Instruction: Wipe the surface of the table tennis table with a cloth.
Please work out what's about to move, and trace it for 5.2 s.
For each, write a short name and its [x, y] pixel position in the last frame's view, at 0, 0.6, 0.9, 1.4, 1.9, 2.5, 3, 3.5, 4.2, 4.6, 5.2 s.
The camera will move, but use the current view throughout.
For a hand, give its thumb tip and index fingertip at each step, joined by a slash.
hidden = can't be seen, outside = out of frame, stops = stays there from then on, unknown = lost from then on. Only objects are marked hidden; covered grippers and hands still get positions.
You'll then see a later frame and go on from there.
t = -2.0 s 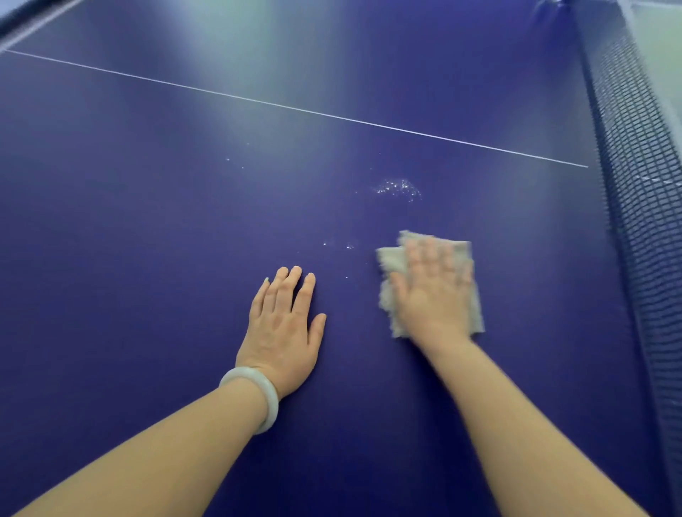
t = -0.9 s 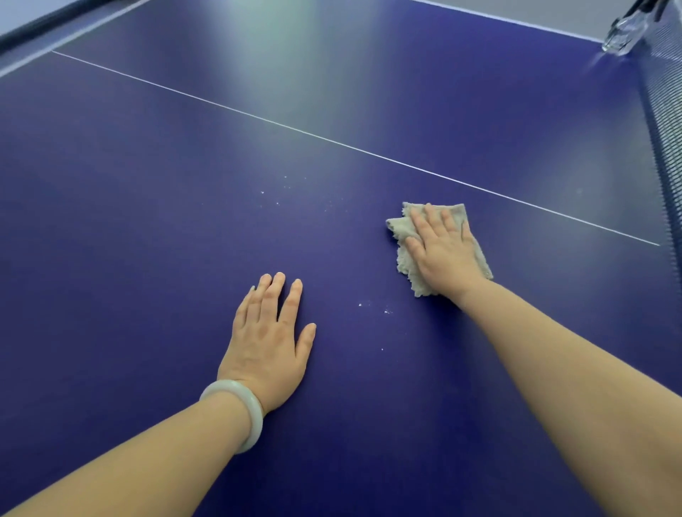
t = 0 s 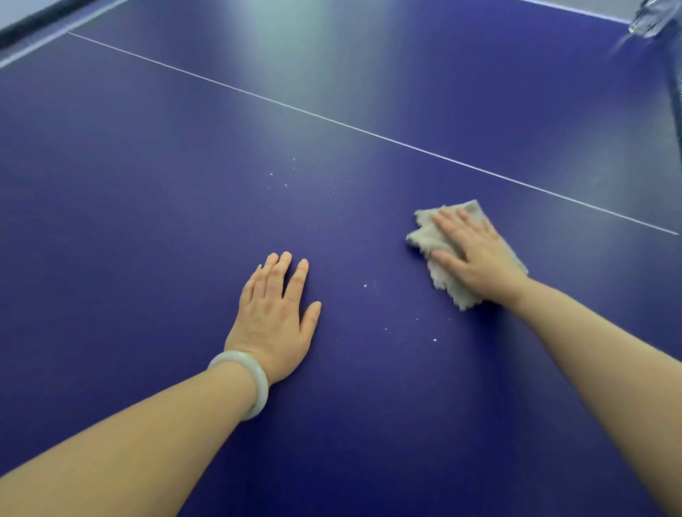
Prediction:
grey cleaning cloth: [465, 254] [501, 333] [473, 353] [410, 389] [308, 442] [318, 461] [269, 498] outside [98, 499] outside outside
left hand: [314, 300]/[300, 257] [311, 301]/[298, 260] [313, 300]/[299, 260] [311, 300]/[307, 263] [188, 358]/[202, 308] [186, 357]/[201, 307] [183, 363]/[198, 313] [104, 375]/[112, 305] outside outside outside
right hand: [433, 249]/[436, 211] [466, 316]/[476, 277] [439, 336]/[447, 295] [381, 382]/[370, 335] [276, 424]/[282, 370] [287, 448]/[295, 390] [248, 480]/[265, 418] [53, 512]/[65, 442] [63, 497]/[97, 423] outside outside

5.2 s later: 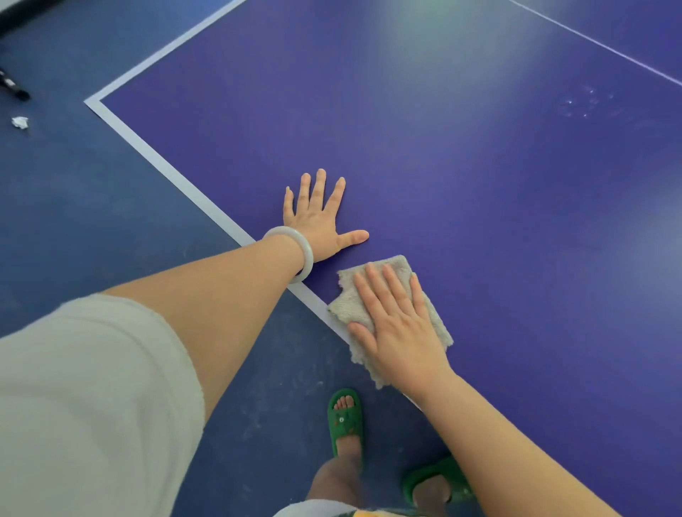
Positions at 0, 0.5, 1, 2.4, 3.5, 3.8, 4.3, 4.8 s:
grey cleaning cloth: [389, 319] [509, 292] [613, 257] [671, 113] [602, 165] [575, 161] [579, 96] [486, 77]
left hand: [366, 231]/[338, 178] [404, 197]/[379, 161] [487, 141]/[456, 108] [494, 123]/[458, 100] [482, 125]/[458, 98] [474, 121]/[463, 91] [445, 86]/[429, 63] [444, 86]/[428, 66]
right hand: [354, 319]/[362, 275] [477, 274]/[508, 242] [592, 227]/[644, 217] [664, 84]/outside [574, 146]/[613, 126] [545, 144]/[576, 123] [560, 75]/[593, 67] [461, 71]/[466, 45]

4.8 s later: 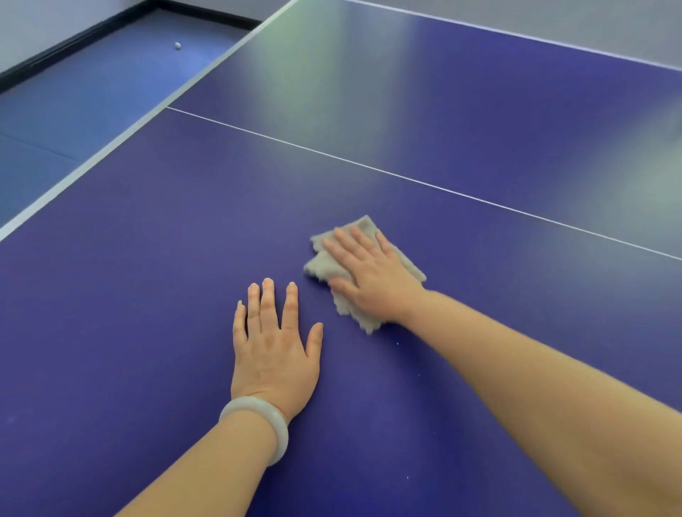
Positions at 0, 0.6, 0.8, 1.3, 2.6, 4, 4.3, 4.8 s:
grey cleaning cloth: [364, 273] [478, 358] [482, 421] [457, 420] outside outside outside outside
left hand: [315, 320]/[287, 282] [308, 323]/[285, 285] [310, 323]/[286, 285] [311, 405]/[298, 346] outside outside outside outside
right hand: [331, 275]/[328, 237] [447, 346]/[437, 307] [439, 396]/[463, 347] [422, 397]/[439, 348] outside outside outside outside

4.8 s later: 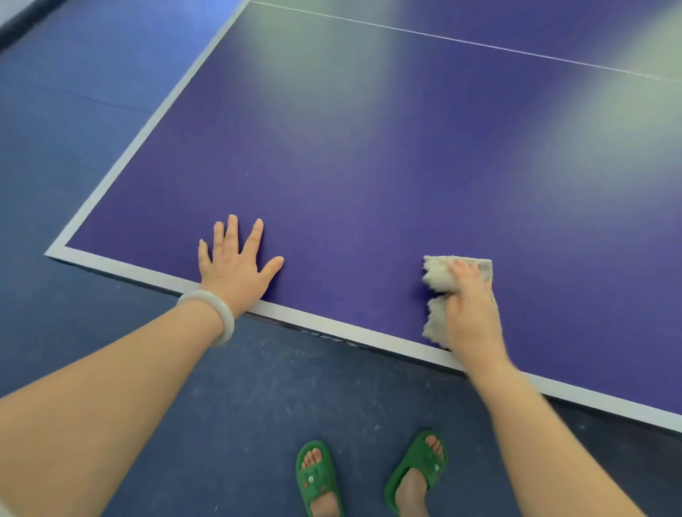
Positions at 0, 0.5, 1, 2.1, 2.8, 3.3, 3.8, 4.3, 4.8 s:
grey cleaning cloth: [460, 301] [414, 292] [409, 314] [494, 300] [331, 309] [367, 322] [477, 351] [635, 358] [487, 380]
left hand: [275, 257]/[254, 221] [273, 270]/[253, 225] [283, 265]/[260, 223] [334, 257]/[313, 224] [256, 257]/[231, 224] [257, 256]/[231, 224] [312, 275]/[292, 236] [441, 308]/[401, 258] [436, 309]/[404, 258]
right hand: [454, 292]/[441, 260] [406, 296]/[396, 268] [404, 321]/[396, 283] [469, 281]/[490, 251] [296, 326]/[293, 277] [350, 339]/[337, 289] [449, 372]/[445, 319] [640, 371]/[635, 315] [485, 405]/[455, 357]

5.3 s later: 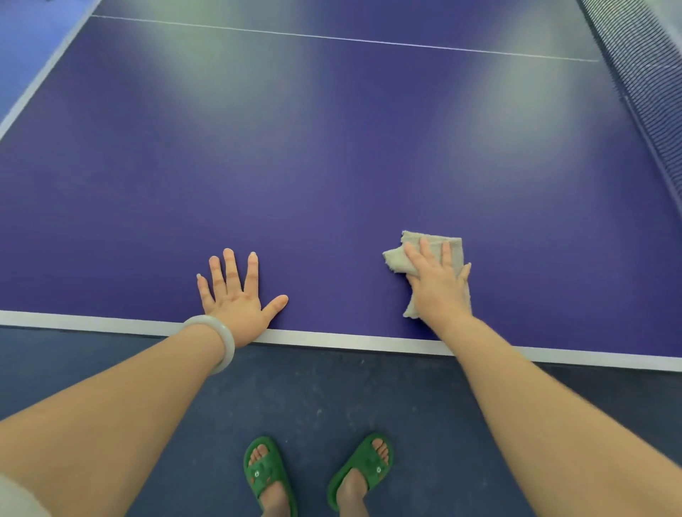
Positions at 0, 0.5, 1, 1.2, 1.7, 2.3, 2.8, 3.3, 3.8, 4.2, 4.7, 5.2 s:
grey cleaning cloth: [429, 274] [485, 285] [413, 330] [546, 314] [410, 328] [462, 386] [559, 482] outside outside outside outside outside
left hand: [283, 295]/[249, 254] [318, 292]/[292, 253] [334, 298]/[302, 256] [334, 299]/[302, 256] [332, 299]/[301, 256] [368, 338]/[350, 299] [500, 424]/[484, 415] outside outside outside outside outside
right hand: [405, 286]/[409, 241] [475, 310]/[456, 266] [402, 364]/[388, 303] [525, 308]/[536, 271] [398, 367]/[381, 303] [458, 409]/[443, 360] [569, 499]/[577, 463] outside outside outside outside outside

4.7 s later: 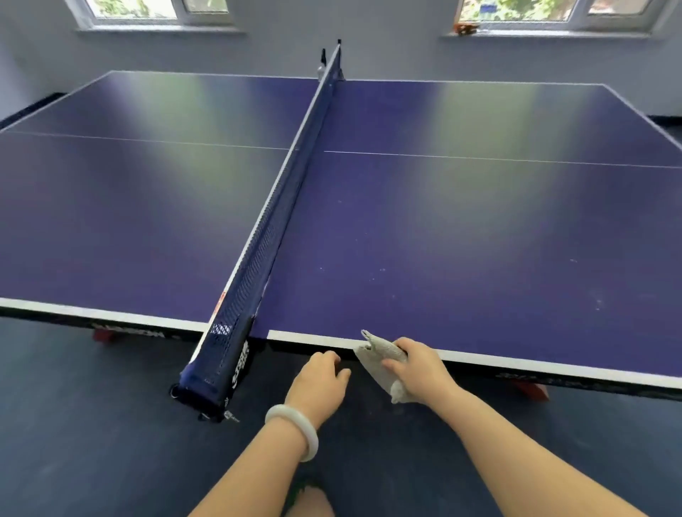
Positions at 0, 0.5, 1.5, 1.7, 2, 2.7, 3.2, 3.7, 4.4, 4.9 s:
grey cleaning cloth: [383, 364] [330, 322] [310, 304] [312, 301] [304, 304] [290, 312] [291, 290] [292, 283] [350, 257] [307, 251]
left hand: [347, 366]/[339, 356] [318, 319]/[314, 314] [303, 297]/[280, 286] [308, 298]/[285, 287] [317, 289]/[294, 280] [300, 302]/[281, 290] [301, 278]/[284, 267] [303, 271]/[283, 261] [366, 246]/[351, 236] [321, 241]/[304, 234]
right hand: [382, 366]/[390, 359] [324, 314]/[326, 314] [325, 272]/[319, 266] [327, 264]/[323, 254] [334, 257]/[329, 245] [334, 260]/[331, 247] [333, 260]/[329, 246] [371, 233]/[372, 222] [369, 231]/[372, 220] [378, 214]/[383, 207]

